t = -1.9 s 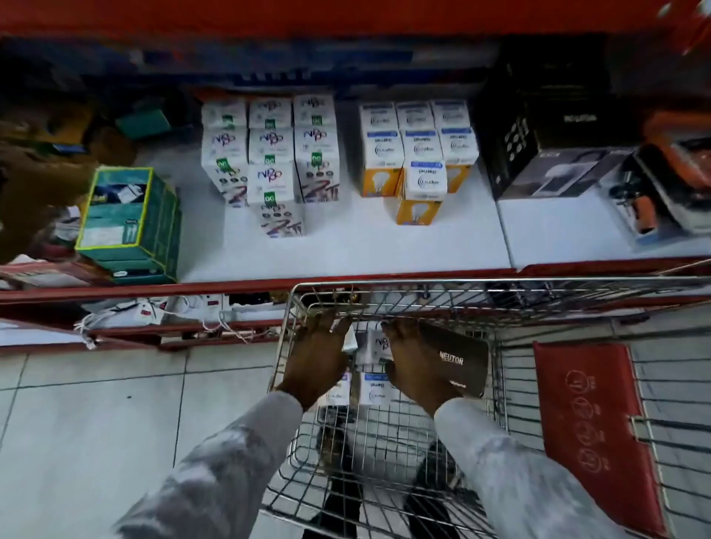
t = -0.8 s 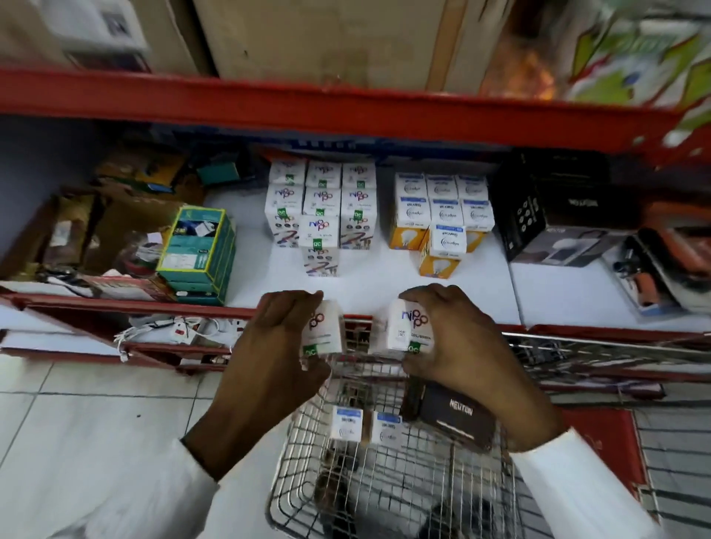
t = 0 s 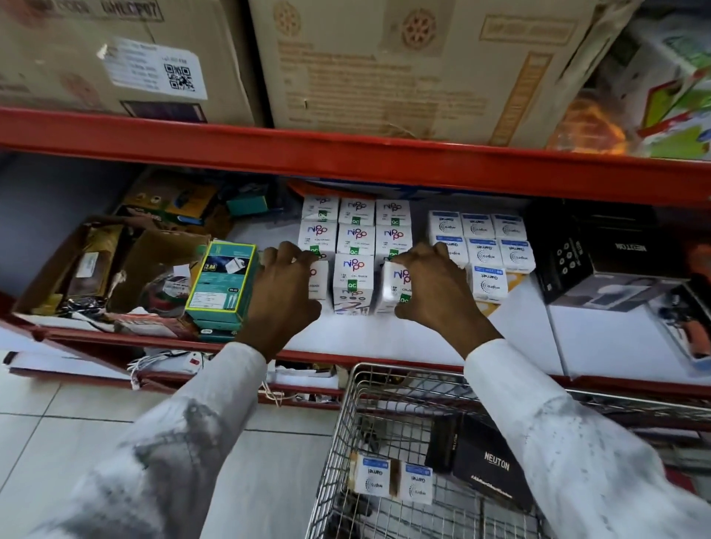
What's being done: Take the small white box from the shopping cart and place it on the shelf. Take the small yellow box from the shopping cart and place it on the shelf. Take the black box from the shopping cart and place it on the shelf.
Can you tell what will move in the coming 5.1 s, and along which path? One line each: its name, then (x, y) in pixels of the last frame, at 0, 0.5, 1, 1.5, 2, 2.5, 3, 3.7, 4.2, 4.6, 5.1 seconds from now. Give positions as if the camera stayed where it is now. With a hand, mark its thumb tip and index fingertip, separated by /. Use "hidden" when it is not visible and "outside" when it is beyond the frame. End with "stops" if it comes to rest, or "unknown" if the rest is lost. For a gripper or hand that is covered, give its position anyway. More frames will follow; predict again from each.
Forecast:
small yellow bulb box with white and blue top: (371, 475) (371, 475) (371, 475) (386, 464) (405, 451) (462, 328) (462, 292) (447, 292) stops
small yellow bulb box with white and blue top: (414, 482) (414, 482) (414, 482) (412, 483) (456, 462) (568, 351) (528, 297) stops
black Neuton box: (484, 462) (484, 462) (484, 462) (484, 462) (484, 462) (484, 462) (484, 462) (484, 462) (501, 461) (495, 464) (591, 447)
left hand: (312, 309)/(308, 259) (315, 305)/(319, 260) (365, 453)/(375, 388) (370, 499)/(385, 447) (402, 493)/(406, 434) (477, 360)/(464, 308) (468, 315)/(469, 274) (490, 367)/(490, 318) (492, 456)/(480, 451) (479, 432)/(460, 444) (558, 424)/(557, 438)
right hand: (397, 314)/(398, 261) (400, 305)/(393, 256) (424, 459)/(432, 393) (419, 513)/(414, 456) (451, 498)/(454, 440) (563, 380)/(579, 332) (535, 321)/(534, 282) (543, 362)/(552, 300) (546, 475)/(548, 443) (571, 474)/(549, 475) outside/(675, 437)

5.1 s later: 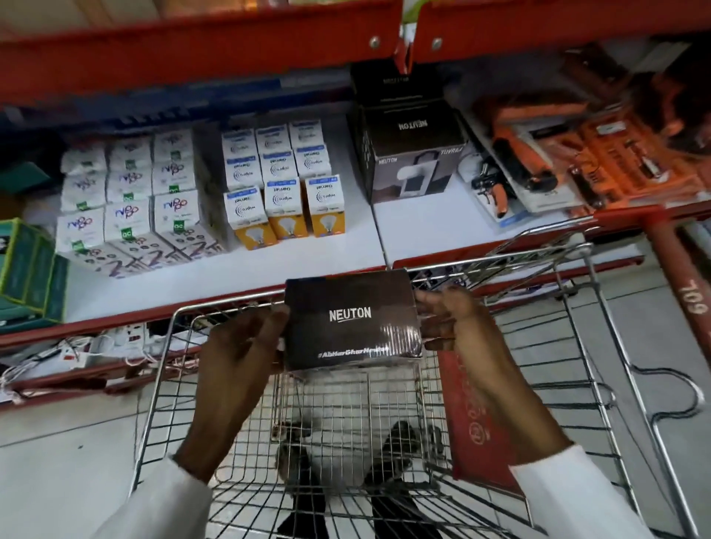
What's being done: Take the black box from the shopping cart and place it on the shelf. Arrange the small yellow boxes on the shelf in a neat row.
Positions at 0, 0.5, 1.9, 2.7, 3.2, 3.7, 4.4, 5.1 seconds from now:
black Neuton box: (353, 320) (427, 201) (427, 195) (435, 194) stops
left hand: (280, 308)/(292, 321) (374, 210)/(368, 204) (403, 205)/(387, 187) (261, 251)/(249, 252) (253, 219)/(241, 228) (251, 205)/(249, 219) (250, 207)/(246, 222) (240, 198)/(247, 222)
right hand: (441, 287)/(408, 290) (522, 163)/(479, 179) (477, 190)/(470, 181) (364, 218)/(367, 195) (323, 197)/(349, 204) (327, 207)/(329, 203) (324, 197)/(335, 196) (322, 194)/(334, 192)

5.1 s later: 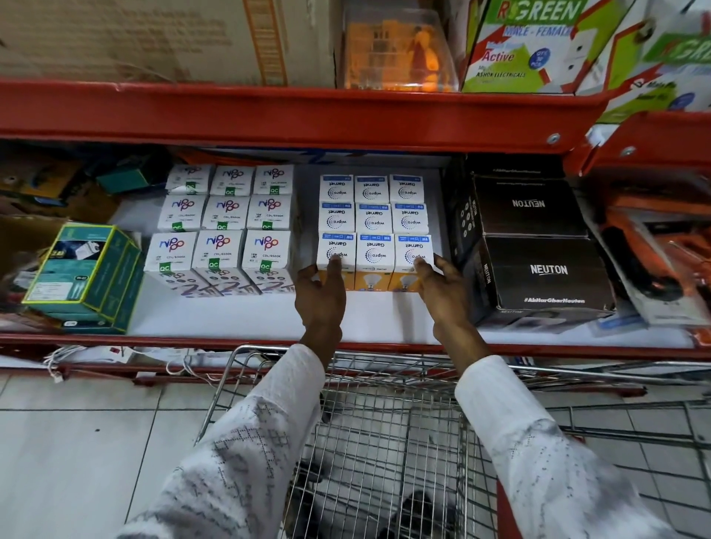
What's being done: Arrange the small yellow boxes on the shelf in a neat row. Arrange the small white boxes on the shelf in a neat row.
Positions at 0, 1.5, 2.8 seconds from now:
left hand: (336, 250)/(328, 268) (162, 288)/(158, 289) (171, 258)/(172, 272)
right hand: (415, 257)/(424, 254) (280, 276)/(285, 279) (265, 260)/(273, 262)

